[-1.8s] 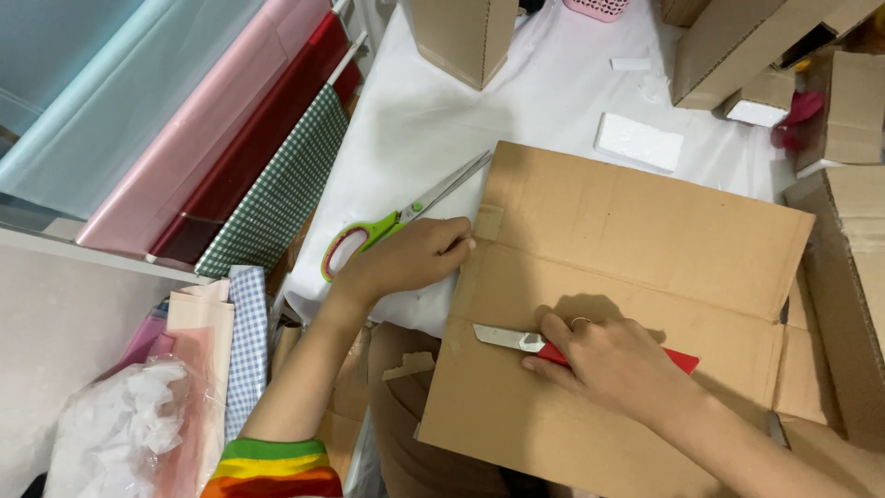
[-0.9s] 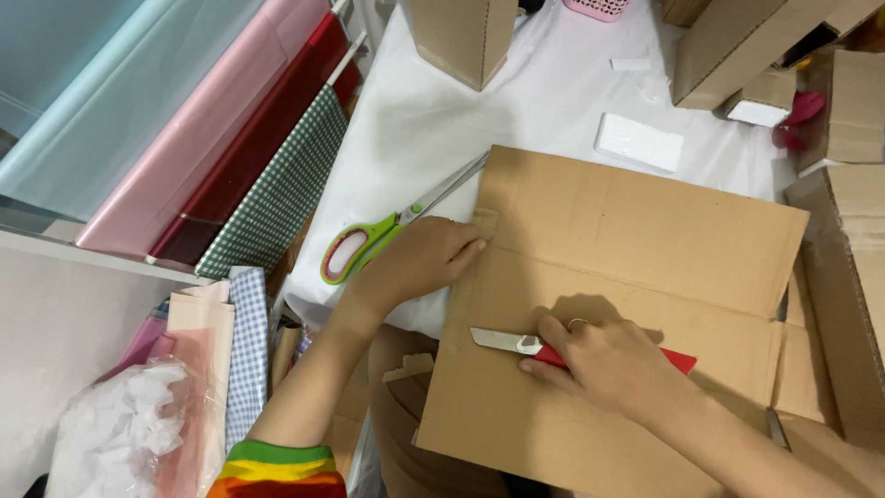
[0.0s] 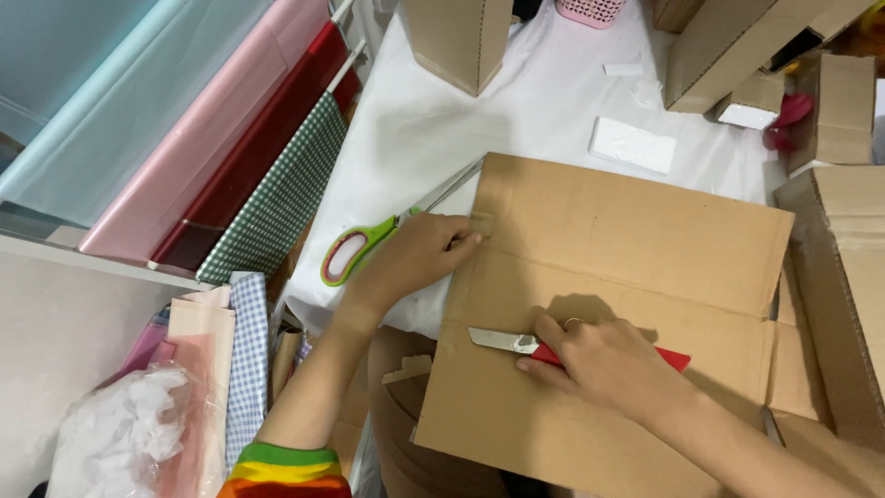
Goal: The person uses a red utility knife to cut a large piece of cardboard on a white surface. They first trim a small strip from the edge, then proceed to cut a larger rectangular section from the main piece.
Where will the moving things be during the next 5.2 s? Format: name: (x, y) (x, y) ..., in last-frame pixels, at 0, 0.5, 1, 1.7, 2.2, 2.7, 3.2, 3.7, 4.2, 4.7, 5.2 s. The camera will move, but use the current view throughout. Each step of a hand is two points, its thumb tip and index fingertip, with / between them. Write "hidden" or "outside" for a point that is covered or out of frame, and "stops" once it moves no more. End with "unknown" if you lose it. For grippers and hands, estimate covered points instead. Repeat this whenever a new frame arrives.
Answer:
red utility knife: (555, 351) (555, 353) (553, 352) (553, 351) (553, 351) (553, 351) (554, 351) (553, 350) (588, 291) (568, 283) (570, 285)
left hand: (477, 241)/(444, 254) (480, 238)/(472, 242) (473, 230)/(488, 222) (478, 236)/(454, 251) (490, 224)/(473, 230) (479, 218)/(465, 232) (509, 223)/(475, 224) (469, 215)/(471, 225) (480, 211)/(470, 229) (494, 216)/(476, 228) (478, 221)/(469, 226)
right hand: (525, 364)/(549, 331) (525, 364)/(552, 332) (524, 365)/(551, 335) (524, 363)/(544, 326) (522, 362)/(546, 325) (523, 363)/(549, 332) (524, 363)/(547, 328) (524, 362)/(552, 332) (554, 295)/(577, 276) (547, 287)/(564, 264) (547, 287)/(565, 264)

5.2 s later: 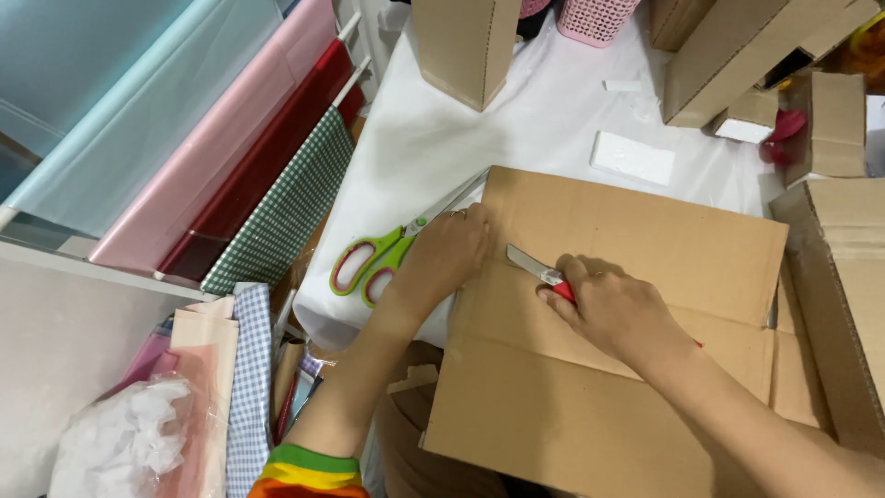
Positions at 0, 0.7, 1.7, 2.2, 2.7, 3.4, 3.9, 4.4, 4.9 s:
red utility knife: (571, 293) (568, 293) (573, 289) (569, 294) (650, 311) outside outside (710, 316) (677, 268)
large flat cardboard sheet: (664, 343) (664, 343) (664, 343) (664, 343) (664, 343) (664, 343) (713, 382) (710, 384) (698, 379)
long taped cardboard box: (843, 302) (843, 302) (843, 302) (843, 302) (843, 302) outside (825, 300) (658, 270) (626, 238)
left hand: (480, 231)/(472, 236) (466, 246)/(460, 261) (417, 384)/(404, 387) (356, 389)/(340, 354) (401, 388)/(398, 391) (530, 370)/(526, 316) (537, 395)/(531, 335) (540, 407)/(531, 345) (536, 409)/(529, 346)
right hand: (549, 296)/(566, 273) (547, 295)/(563, 275) (545, 290)/(575, 288) (543, 296)/(569, 285) (631, 321)/(658, 313) (855, 351)/outside (813, 381)/outside (674, 336)/(670, 234) (659, 287)/(620, 206)

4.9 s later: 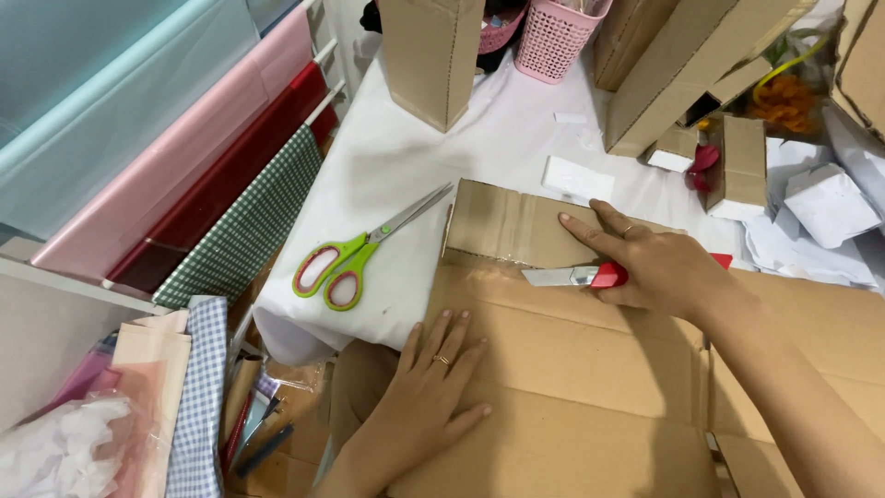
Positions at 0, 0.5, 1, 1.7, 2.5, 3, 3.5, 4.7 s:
red utility knife: (614, 274) (609, 273) (606, 273) (608, 271) (726, 322) (708, 335) (693, 330) (666, 340)
long taped cardboard box: (564, 239) (562, 237) (557, 237) (565, 240) (546, 242) (515, 242) (536, 245) (565, 245)
left hand: (488, 405)/(482, 345) (450, 280)/(434, 234) (453, 283)/(441, 237) (468, 255)/(454, 191) (466, 259)/(436, 205) (444, 260)/(422, 206) (459, 261)/(426, 208) (462, 249)/(443, 208)
right hand: (599, 292)/(565, 218) (594, 292)/(563, 217) (593, 291)/(562, 217) (594, 294)/(566, 216) (704, 316)/(707, 295) (701, 321)/(697, 296) (686, 321)/(682, 291) (647, 320)/(654, 297)

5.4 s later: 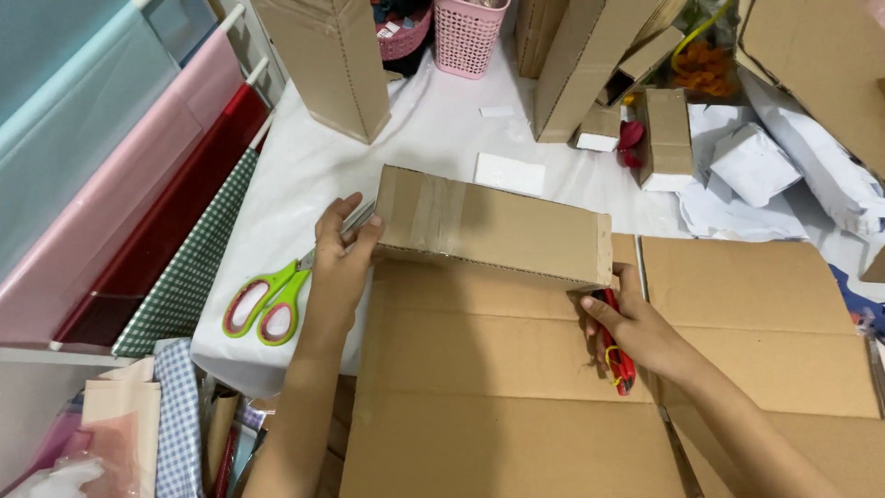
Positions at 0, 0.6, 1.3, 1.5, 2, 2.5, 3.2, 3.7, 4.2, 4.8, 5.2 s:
red utility knife: (610, 325) (608, 302) (613, 303) (612, 305) (608, 298) (601, 283) (596, 285) (597, 289) (599, 293) (602, 310) (602, 321)
long taped cardboard box: (491, 230) (317, 153) (324, 174) stops
left hand: (375, 217)/(355, 199) (197, 211)/(191, 198) (484, 243)/(440, 157) (583, 241)/(578, 193) (569, 276)/(569, 240) (578, 280)/(576, 241) (570, 281)/(578, 240) (578, 279)/(578, 240) stops
right hand: (585, 302)/(596, 275) (588, 298)/(598, 279) (594, 297)/(602, 276) (590, 302)/(600, 268) (584, 299)/(595, 267) (594, 289)/(609, 257) (586, 294)/(597, 275) (587, 300)/(599, 277) (587, 306)/(599, 283) (588, 321)/(599, 299) (589, 334)/(601, 310)

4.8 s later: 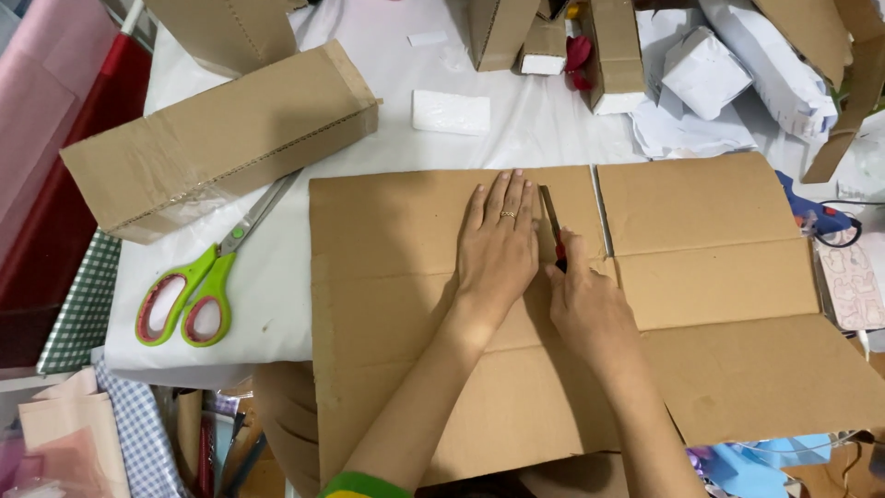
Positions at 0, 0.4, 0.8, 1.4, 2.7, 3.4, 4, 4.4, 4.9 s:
red utility knife: (561, 256) (563, 268) (566, 282) (572, 312) (578, 365) (583, 391) (585, 418) (587, 431) (590, 445)
right hand: (548, 270)/(558, 244) (551, 283)/(561, 255) (554, 297)/(562, 268) (563, 327)/(568, 295) (569, 387)/(580, 343) (572, 414)/(584, 370) (574, 446)/(587, 394) (575, 458)/(590, 408) (582, 480)/(595, 421)

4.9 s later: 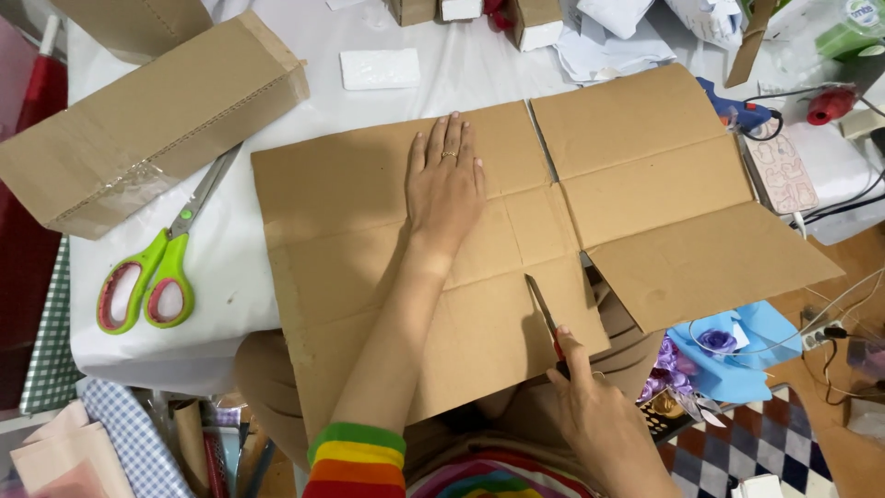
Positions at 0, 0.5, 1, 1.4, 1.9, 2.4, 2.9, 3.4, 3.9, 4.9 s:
red utility knife: (559, 354) (566, 366) (571, 384) (571, 395) (572, 418) (579, 426) (578, 460) (620, 356) (516, 178) (501, 162)
right hand: (555, 386)/(560, 332) (557, 397)/(566, 349) (563, 411)/(571, 367) (566, 424)/(573, 376) (564, 444)/(569, 397) (567, 457)/(577, 403) (578, 463)/(570, 436) (613, 398)/(612, 336) (511, 199)/(517, 177) (497, 180)/(502, 152)

